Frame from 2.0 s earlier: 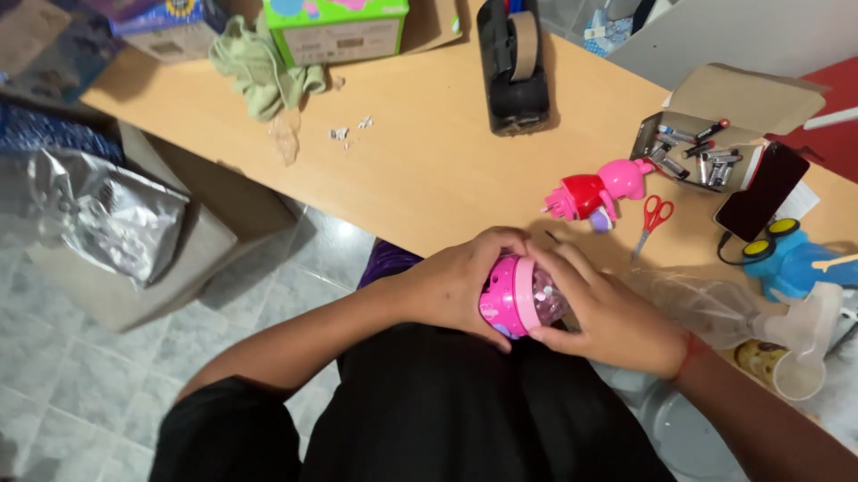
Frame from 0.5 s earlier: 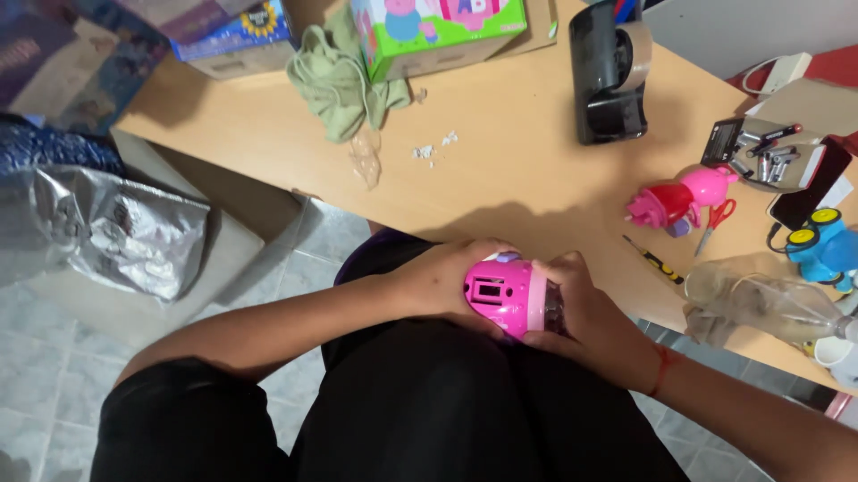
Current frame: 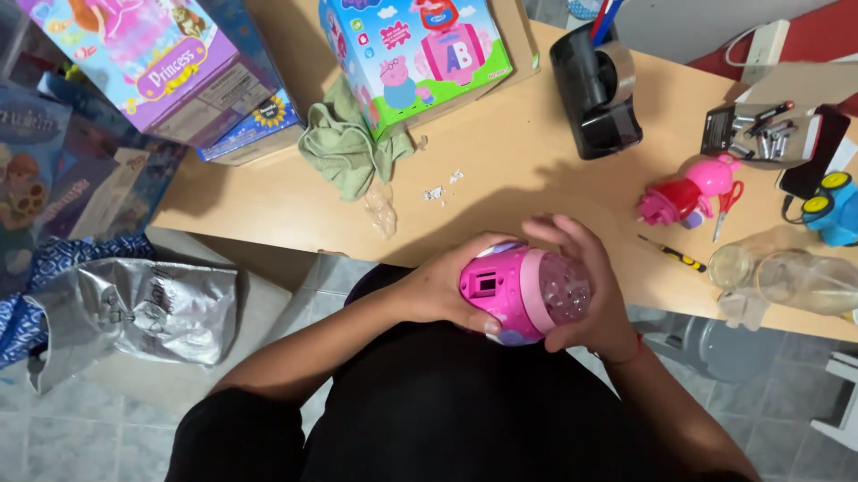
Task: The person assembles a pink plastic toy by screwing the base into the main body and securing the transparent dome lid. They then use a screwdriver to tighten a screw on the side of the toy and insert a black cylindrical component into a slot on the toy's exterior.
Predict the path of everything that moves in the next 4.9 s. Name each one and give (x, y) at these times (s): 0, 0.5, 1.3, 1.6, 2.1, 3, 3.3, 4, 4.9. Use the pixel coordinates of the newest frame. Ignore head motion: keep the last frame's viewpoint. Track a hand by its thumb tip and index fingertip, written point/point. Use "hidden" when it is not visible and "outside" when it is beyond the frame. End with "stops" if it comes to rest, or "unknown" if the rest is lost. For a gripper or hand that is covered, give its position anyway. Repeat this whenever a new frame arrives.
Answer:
pink toy with clear domes: (523, 293) (511, 312) (469, 260) (480, 251) (501, 248) (589, 244) (589, 221) (569, 245) (592, 268)
yellow and black screwdriver: (676, 254) (676, 254) (676, 254) (676, 254) (676, 254) (676, 254) (676, 254) (665, 265) (735, 320)
black battery cover: hidden hidden hidden hidden hidden hidden (593, 210) (563, 243) (601, 286)
left hand: (503, 335)/(523, 244) (509, 349)/(520, 266) (488, 310)/(463, 205) (490, 306)/(477, 191) (493, 294)/(495, 210) (576, 270)/(530, 199) (553, 196)/(609, 198) (535, 225)/(579, 218) (566, 260)/(592, 248)
right hand: (542, 363)/(552, 225) (547, 280)/(535, 287) (513, 229)/(506, 240) (531, 222)/(520, 233) (511, 293)/(534, 215) (589, 292)/(634, 248) (615, 313)/(648, 297) (677, 278)/(681, 264) (752, 329)/(755, 324)

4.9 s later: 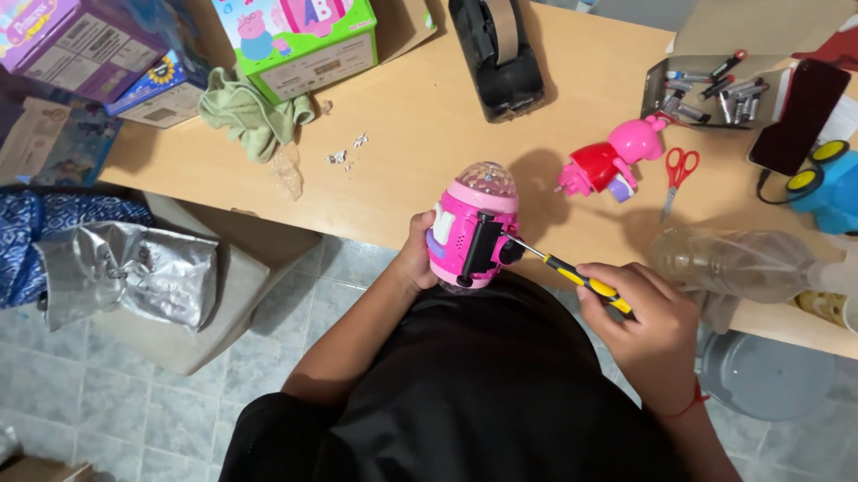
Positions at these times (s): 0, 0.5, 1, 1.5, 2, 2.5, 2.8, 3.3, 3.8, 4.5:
pink toy with clear domes: (472, 228) (450, 218) (429, 206) (401, 191) (394, 182) (393, 171) (391, 169) (391, 172) (389, 169) (389, 164)
yellow and black screwdriver: (574, 274) (539, 269) (498, 253) (472, 242) (471, 240) (470, 228) (469, 229) (460, 228) (460, 223) (459, 221)
black battery cover: (481, 248) (461, 236) (440, 226) (414, 218) (407, 212) (404, 204) stops
left hand: (433, 214)/(481, 210) (414, 201)/(461, 203) (394, 187)/(445, 193) (362, 181)/(420, 166) (354, 171)/(419, 142) (355, 166)/(412, 128) (353, 162)/(410, 127) (355, 169)/(406, 131) (364, 176)/(404, 123) (354, 169)/(399, 124)
right hand: (586, 284)/(583, 275) (546, 284)/(543, 267) (502, 264)/(500, 250) (479, 250)/(485, 272) (475, 256)/(480, 244) (475, 237)/(478, 233) (463, 231)/(471, 223) (453, 229)/(465, 220) (452, 221)/(460, 215) (451, 217)/(459, 217)

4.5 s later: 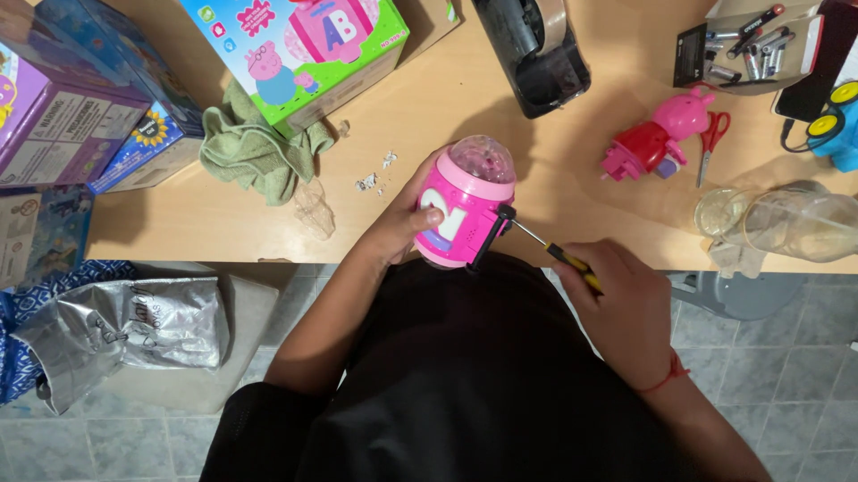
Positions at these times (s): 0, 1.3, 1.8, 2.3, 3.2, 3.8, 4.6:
yellow and black screwdriver: (560, 254) (542, 241) (534, 236) (533, 229) (524, 239) (540, 235) (552, 220)
right hand: (556, 255)/(563, 252) (556, 251)/(550, 229) (551, 246)/(551, 243) (533, 252)/(562, 231) (542, 248)/(549, 256) (552, 242)/(562, 255) (561, 226)/(559, 229)

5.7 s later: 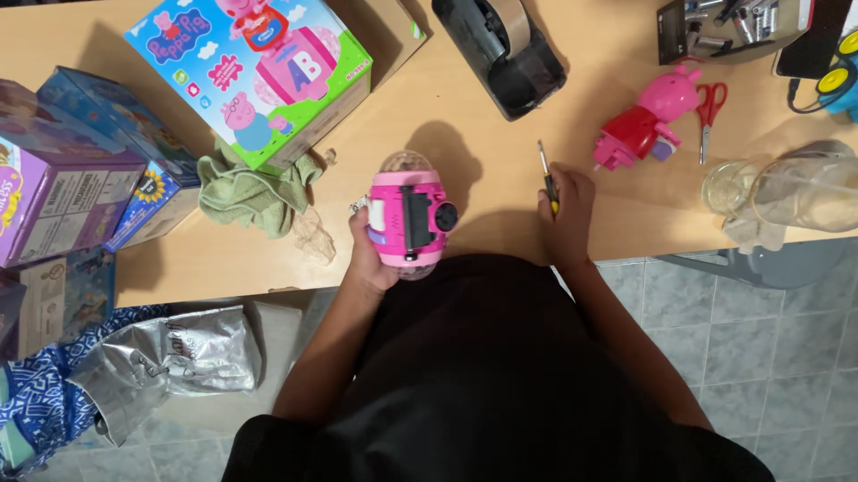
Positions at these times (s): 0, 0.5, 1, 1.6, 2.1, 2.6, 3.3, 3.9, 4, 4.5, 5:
pink toy with clear domes: (408, 217) (412, 220) (439, 223) (425, 215) (440, 225) (451, 232) (458, 232) (460, 235) (483, 242) (595, 281) (749, 337)
black battery cover: (416, 220) (425, 235) (477, 243) (462, 235) (490, 238) (500, 248) (506, 247) (507, 241) (528, 249) (637, 288) hidden
left hand: (366, 204)/(413, 192) (361, 212)/(411, 193) (419, 254)/(410, 171) (403, 250)/(388, 170) (434, 281)/(393, 173) (451, 291)/(407, 183) (452, 294)/(405, 184) (475, 298)/(415, 193) (501, 301)/(442, 200) (638, 349)/(594, 250) (760, 394)/(734, 292)
right hand: (541, 191)/(552, 168) (497, 227)/(493, 222) (495, 234)/(490, 217) (498, 243)/(485, 236) (495, 235)/(482, 234) (492, 238)/(484, 233) (501, 243)/(488, 233) (509, 241)/(503, 232) (521, 240)/(522, 248) (614, 262)/(608, 261) (771, 279)/(754, 273)

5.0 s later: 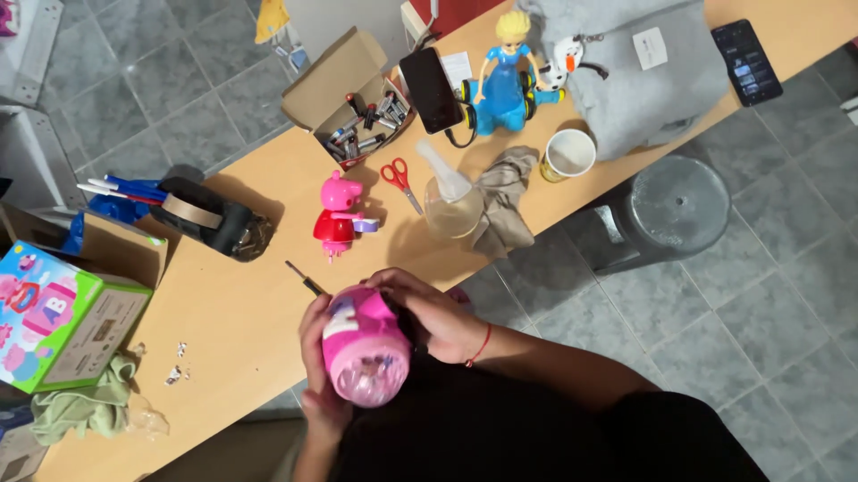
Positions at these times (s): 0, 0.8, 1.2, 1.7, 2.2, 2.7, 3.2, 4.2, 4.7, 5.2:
pink toy with clear domes: (365, 345) (416, 344) (409, 350) (423, 356) (432, 361) (424, 370) (396, 381) (236, 415) (232, 361) (239, 343)
black battery cover: hidden hidden hidden hidden hidden hidden (449, 349) (262, 321) hidden hidden
left hand: (307, 398)/(332, 317) (409, 363)/(381, 298) (408, 371)/(372, 309) (434, 375)/(387, 316) (442, 375)/(398, 319) (432, 387)/(389, 328) (380, 391)/(354, 347) (177, 440)/(238, 382) (170, 364)/(229, 333) (187, 347)/(235, 325)
right hand: (383, 288)/(370, 291) (443, 313)/(397, 285) (436, 336)/(393, 287) (447, 342)/(406, 294) (460, 344)/(417, 304) (448, 352)/(412, 306) (444, 331)/(418, 304) (293, 283)/(279, 281) (372, 117)/(374, 90) (367, 105)/(370, 99)

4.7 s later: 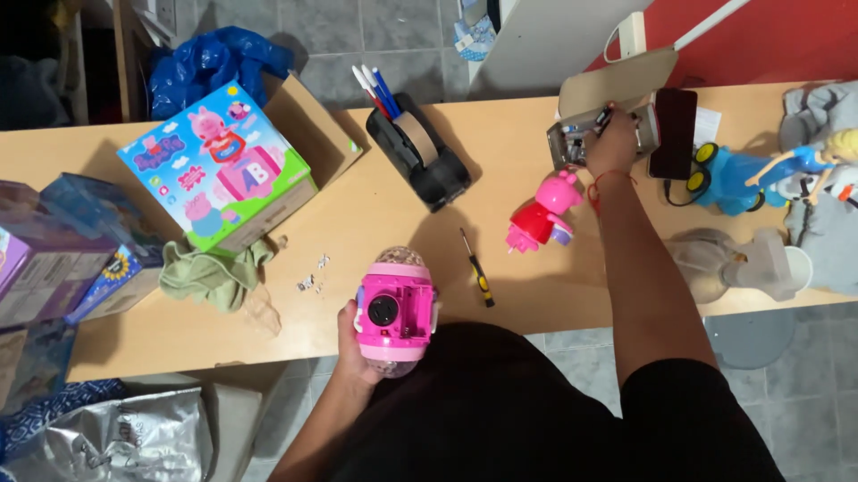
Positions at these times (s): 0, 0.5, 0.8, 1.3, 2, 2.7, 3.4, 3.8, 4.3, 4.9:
pink toy with clear domes: (395, 312) (403, 296) (400, 301) (412, 310) (421, 314) (412, 319) (407, 322) (408, 309) (409, 330) (393, 347)
black and red battery: hidden hidden hidden hidden (480, 323) (434, 327) (431, 332) (426, 308) (438, 348) (420, 358)
black and red battery: hidden hidden hidden hidden (495, 315) (467, 334) (507, 299) (525, 283) hidden hidden
left hand: (343, 290)/(394, 281) (355, 277)/(399, 274) (359, 284)/(405, 278) (345, 302)/(384, 276) (364, 311)/(395, 264) (363, 327)/(388, 263) (351, 338)/(381, 253) (361, 314)/(399, 270) (358, 348)/(374, 265) (337, 372)/(356, 275)
right hand: (590, 129)/(612, 106) (602, 120)/(611, 116) (630, 119)/(641, 111) (607, 139)/(598, 127) (498, 332)/(467, 302) (426, 331)/(437, 316) (479, 331)/(465, 317) (518, 299)/(518, 262) (455, 346)/(432, 331) (441, 391)/(421, 353)

